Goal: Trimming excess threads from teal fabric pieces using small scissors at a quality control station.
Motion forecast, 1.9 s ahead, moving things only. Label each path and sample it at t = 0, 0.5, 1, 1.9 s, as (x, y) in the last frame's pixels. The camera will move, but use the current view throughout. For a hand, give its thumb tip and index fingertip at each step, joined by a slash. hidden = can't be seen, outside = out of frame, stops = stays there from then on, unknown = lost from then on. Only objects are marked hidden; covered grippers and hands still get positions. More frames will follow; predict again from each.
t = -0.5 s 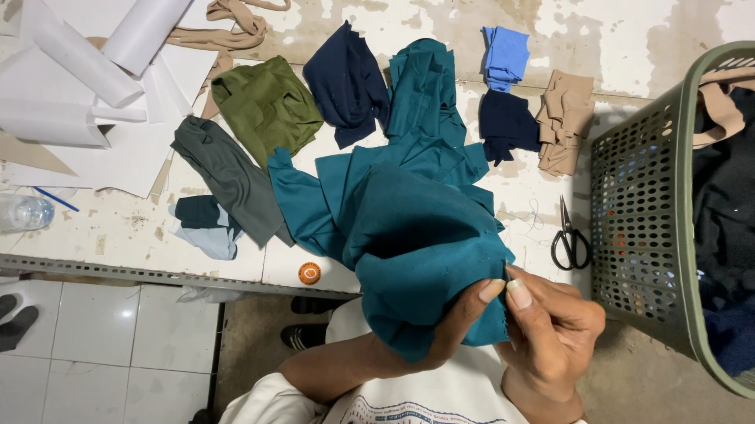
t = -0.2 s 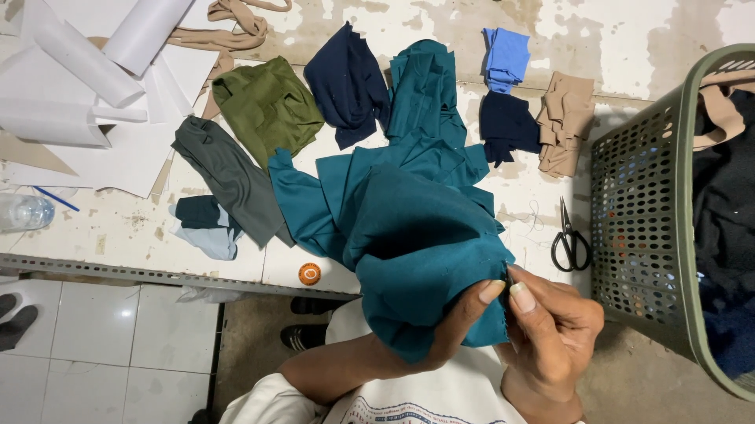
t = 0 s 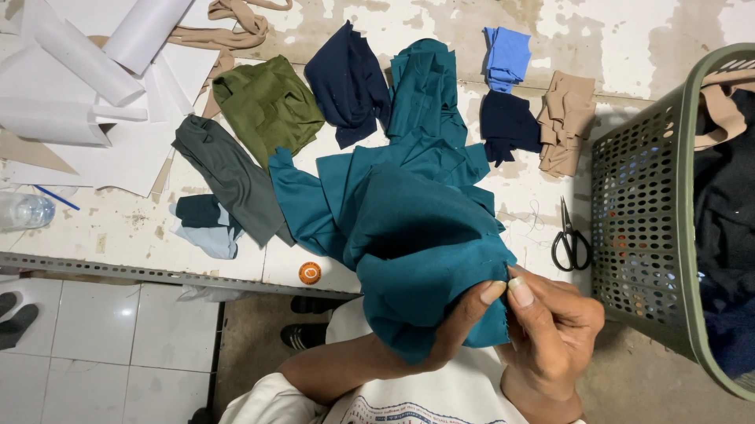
left hand: (479, 297)/(499, 284) (497, 314)/(513, 279) (478, 290)/(497, 284) (477, 305)/(496, 285)
right hand: (516, 288)/(497, 290) (518, 287)/(504, 283) (519, 288)/(503, 278) (517, 282)/(504, 263)

